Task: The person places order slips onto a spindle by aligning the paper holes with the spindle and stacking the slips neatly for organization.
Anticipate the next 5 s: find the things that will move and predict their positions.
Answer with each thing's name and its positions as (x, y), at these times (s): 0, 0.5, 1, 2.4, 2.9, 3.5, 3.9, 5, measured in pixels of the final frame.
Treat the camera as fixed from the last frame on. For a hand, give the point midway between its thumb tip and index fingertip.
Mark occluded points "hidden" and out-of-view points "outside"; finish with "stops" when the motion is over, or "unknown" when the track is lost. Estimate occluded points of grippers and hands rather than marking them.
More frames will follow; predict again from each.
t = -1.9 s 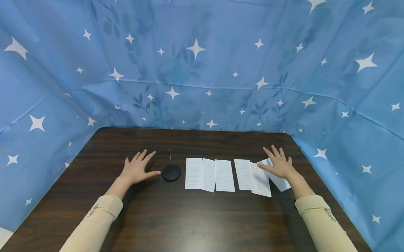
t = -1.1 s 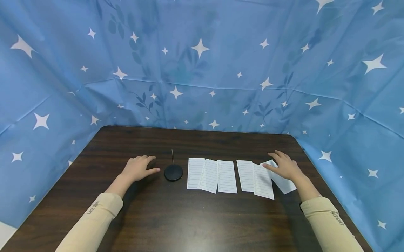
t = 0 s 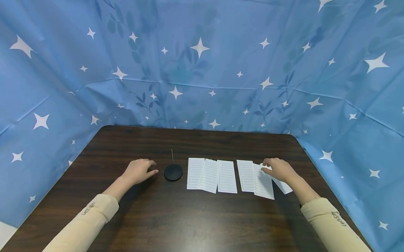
left hand: (159, 169) (166, 172) (170, 173) (174, 174) stops
right hand: (266, 169) (256, 171) (242, 172) (229, 175) (229, 176) (230, 174) (227, 173) (230, 165)

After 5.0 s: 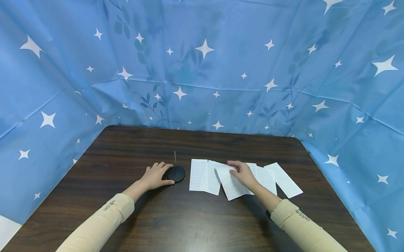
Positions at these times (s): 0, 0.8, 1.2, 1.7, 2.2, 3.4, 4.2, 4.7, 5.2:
white lined order slip: (232, 182) (224, 174) (221, 174) (213, 171) (206, 168) (186, 161) (185, 161) (185, 162) (186, 168)
right hand: (232, 167) (230, 169) (226, 169) (218, 166) (210, 163) (191, 155) (189, 155) (190, 156) (191, 163)

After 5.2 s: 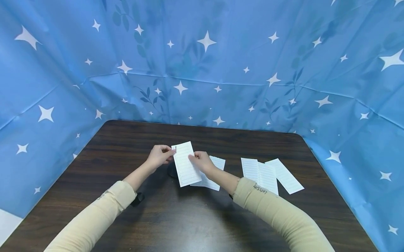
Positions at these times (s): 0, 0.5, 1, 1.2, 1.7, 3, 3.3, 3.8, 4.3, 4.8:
white lined order slip: (186, 164) (186, 170) (186, 175) (185, 176) (186, 179) stops
white lined order slip: (213, 183) (213, 183) (213, 183) (213, 183) (213, 183) (213, 183) (213, 183) (213, 183) (213, 183) (215, 172)
left hand: (177, 152) (177, 158) (176, 164) (176, 165) (175, 168) (176, 165) (176, 168) stops
right hand: (191, 159) (194, 167) (194, 173) (195, 174) (195, 178) (203, 175) (208, 173) (217, 172) stops

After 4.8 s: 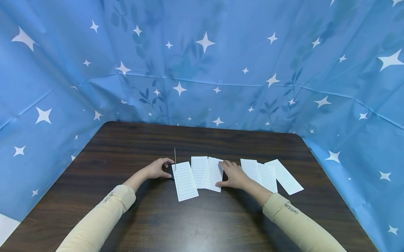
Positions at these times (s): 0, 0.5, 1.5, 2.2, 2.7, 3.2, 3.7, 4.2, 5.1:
white lined order slip: (214, 174) (211, 175) (215, 175) (215, 171) (222, 183) (222, 182) (224, 183) (215, 180) (203, 171)
right hand: (219, 174) (220, 176) (220, 175) (220, 170) (222, 163) (221, 163) (221, 167) (220, 161) (208, 152)

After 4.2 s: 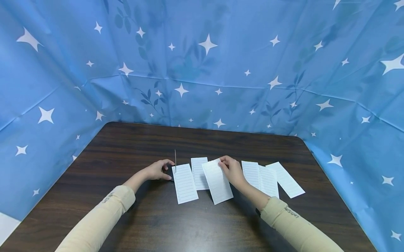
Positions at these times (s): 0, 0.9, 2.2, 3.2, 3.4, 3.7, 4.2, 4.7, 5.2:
white lined order slip: (217, 181) (205, 171) (187, 158) (185, 159) stops
left hand: (175, 172) (172, 164) (175, 146) (177, 150) stops
right hand: (222, 163) (210, 153) (192, 140) (192, 157) (192, 158) stops

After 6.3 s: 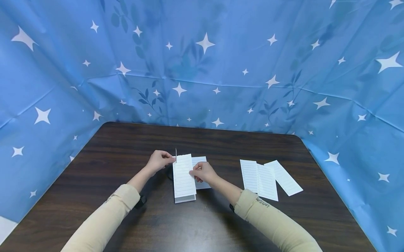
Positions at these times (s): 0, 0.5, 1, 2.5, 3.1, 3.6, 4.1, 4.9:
white lined order slip: (199, 162) (199, 162) (199, 162) (199, 162) (199, 162) (199, 162) (199, 171) (202, 173)
left hand: (177, 160) (177, 163) (177, 166) (178, 164) (177, 165) (177, 167) (176, 167) (174, 168)
right hand: (194, 174) (195, 178) (197, 181) (199, 179) (198, 181) (202, 174) (201, 168) (205, 173)

